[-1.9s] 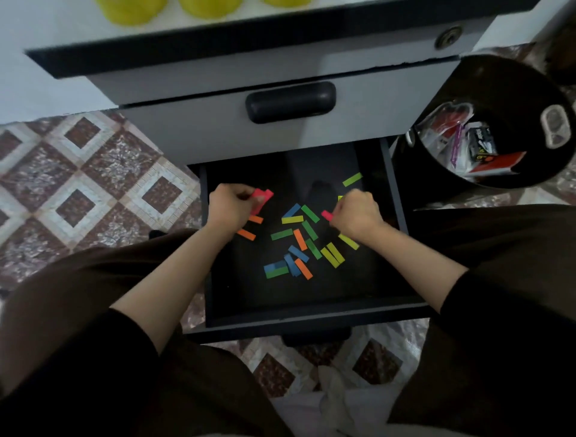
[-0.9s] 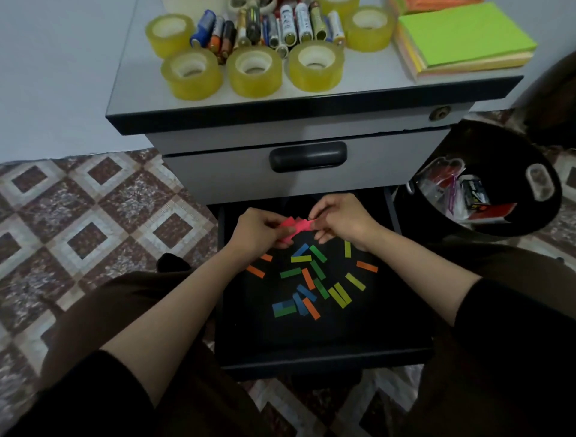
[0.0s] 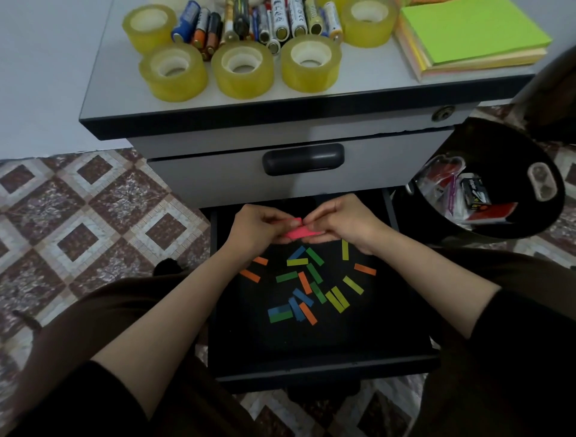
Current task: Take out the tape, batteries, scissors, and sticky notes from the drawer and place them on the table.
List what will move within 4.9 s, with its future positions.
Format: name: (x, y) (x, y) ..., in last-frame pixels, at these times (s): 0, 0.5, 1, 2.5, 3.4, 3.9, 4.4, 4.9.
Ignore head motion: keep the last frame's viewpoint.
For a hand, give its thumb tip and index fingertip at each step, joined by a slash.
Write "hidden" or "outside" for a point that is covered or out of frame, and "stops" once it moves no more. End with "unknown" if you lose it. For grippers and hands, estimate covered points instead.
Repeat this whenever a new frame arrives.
pink sticky note strips: (302, 231) (308, 225) (303, 224) (298, 228) (315, 253) (309, 254) (310, 249) (314, 246)
left hand: (297, 220)/(301, 220) (296, 221)/(296, 213) (303, 225)/(300, 211) (296, 224)/(296, 216) (321, 253)/(321, 240) (311, 254)/(312, 243) (299, 262)/(294, 247) (303, 255)/(302, 244)
right hand: (309, 230)/(303, 226) (307, 220)/(301, 218) (308, 223)/(301, 217) (309, 237)/(312, 227) (319, 249)/(320, 253) (304, 256)/(311, 251) (312, 246)/(315, 245) (311, 244)/(313, 242)

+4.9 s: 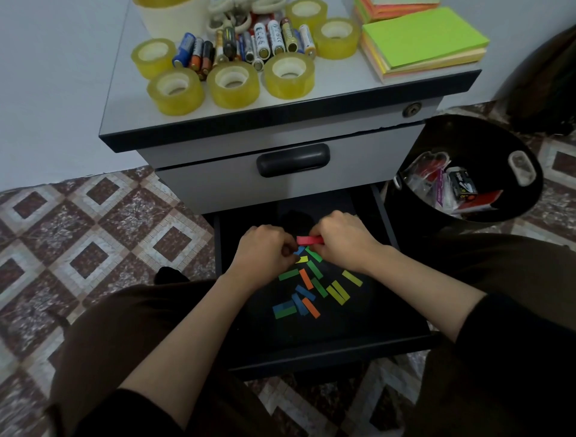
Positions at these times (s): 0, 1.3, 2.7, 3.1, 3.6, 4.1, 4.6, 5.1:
pink sticky note strips: (310, 240) (305, 248) (295, 233) (301, 238) (320, 224) (437, 59) (392, 18) (386, 27)
left hand: (300, 248)/(299, 238) (308, 254)/(309, 236) (295, 227)/(292, 224) (304, 232)/(298, 230) (324, 220)/(318, 206) (389, 113)/(381, 56) (371, 156)/(363, 87) (367, 167)/(357, 98)
right hand: (307, 238)/(309, 236) (297, 250)/(300, 252) (305, 256)/(310, 232) (296, 240)/(291, 221) (318, 225)/(314, 219) (444, 61)/(428, 44) (402, 26)/(397, 9) (397, 28)/(390, 14)

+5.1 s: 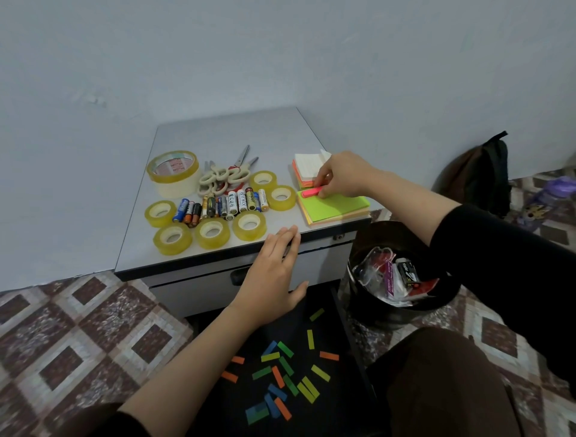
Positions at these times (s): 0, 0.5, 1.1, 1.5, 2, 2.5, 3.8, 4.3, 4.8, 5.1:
yellow sticky note strips: (308, 389) (308, 389) (308, 389) (308, 389) (306, 388) (302, 388) (310, 353) (320, 375) (318, 377) (320, 372)
left hand: (307, 282)/(296, 235) (272, 311)/(269, 299) (250, 369)/(254, 365) (268, 351)/(268, 344) (270, 357)/(273, 345) (269, 351)/(274, 347) (290, 326)/(290, 323) (319, 315)/(317, 307) (309, 324)/(315, 326) (294, 365)/(298, 363)
right hand: (317, 193)/(314, 183) (317, 284)/(313, 290) (318, 372)/(321, 369) (326, 372)/(322, 371) (312, 382)/(311, 375) (313, 382)/(310, 378) (315, 359)/(317, 352) (326, 381)/(325, 383) (329, 379)/(325, 380) (325, 375)/(326, 379)

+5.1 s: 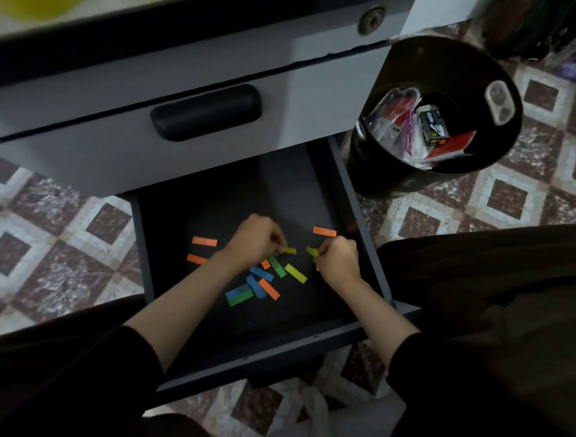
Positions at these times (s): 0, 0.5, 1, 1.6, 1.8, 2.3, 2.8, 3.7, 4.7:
yellow sticky note strips: (313, 251) (315, 243) (310, 240) (273, 215) (254, 220) (241, 203) (245, 190) (241, 198) (242, 192)
left hand: (280, 246)/(285, 243) (289, 268)/(297, 261) (288, 265)/(293, 265) (236, 239)/(237, 236) (197, 225)/(201, 221) (184, 213)/(185, 209) (233, 195)/(235, 186) (241, 201)/(242, 184) (242, 184)/(241, 168)
right hand: (320, 254)/(320, 258) (325, 248)/(323, 245) (319, 245)/(316, 244) (291, 217)/(283, 211) (270, 212)/(265, 216) (265, 196)/(254, 198) (248, 174)/(240, 182) (249, 194)/(249, 182) (243, 192)/(236, 169)

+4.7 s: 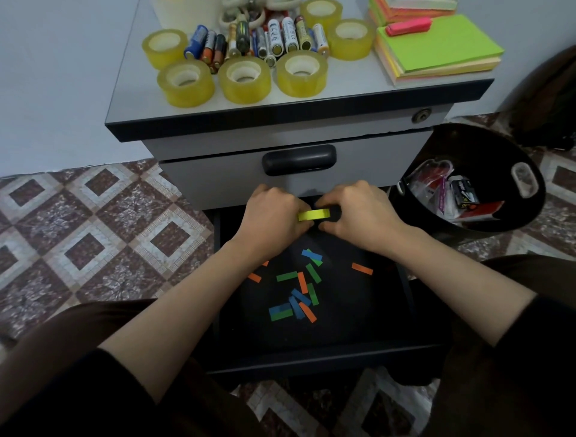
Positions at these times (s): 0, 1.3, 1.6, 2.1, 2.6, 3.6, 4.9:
yellow sticky note strips: (314, 215) (323, 218) (331, 216) (374, 171) (434, 34) (396, 47) (404, 37)
left hand: (315, 210)/(313, 199) (321, 219)/(320, 193) (334, 214)/(332, 199) (381, 169)/(375, 159) (396, 123)/(394, 64) (368, 162)/(358, 126) (278, 269)/(277, 258)
right hand: (315, 216)/(310, 199) (324, 215)/(319, 206) (333, 216)/(327, 206) (390, 169)/(377, 159) (470, 8)/(454, 0) (436, 21)/(419, 31) (366, 252)/(360, 254)

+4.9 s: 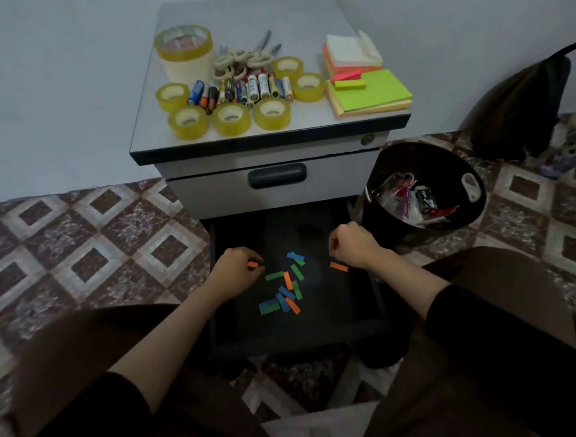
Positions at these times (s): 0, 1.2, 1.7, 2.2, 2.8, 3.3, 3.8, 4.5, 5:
orange sticky note strips: (339, 267) (309, 281) (289, 303) (286, 304) (316, 267) (314, 267) (308, 258) (290, 234) (288, 213)
left hand: (263, 264)/(262, 256) (242, 268)/(245, 258) (245, 277)/(245, 281) (247, 283)/(248, 281) (288, 274)/(294, 271) (288, 276)/(291, 271) (279, 262)/(279, 258) (280, 237)/(285, 231) (282, 215)/(284, 207)
right hand: (335, 248)/(330, 250) (311, 280)/(312, 281) (291, 300)/(297, 300) (288, 305)/(293, 301) (324, 270)/(319, 272) (316, 272)/(316, 268) (311, 263)/(311, 257) (310, 232)/(302, 224) (294, 218)/(287, 215)

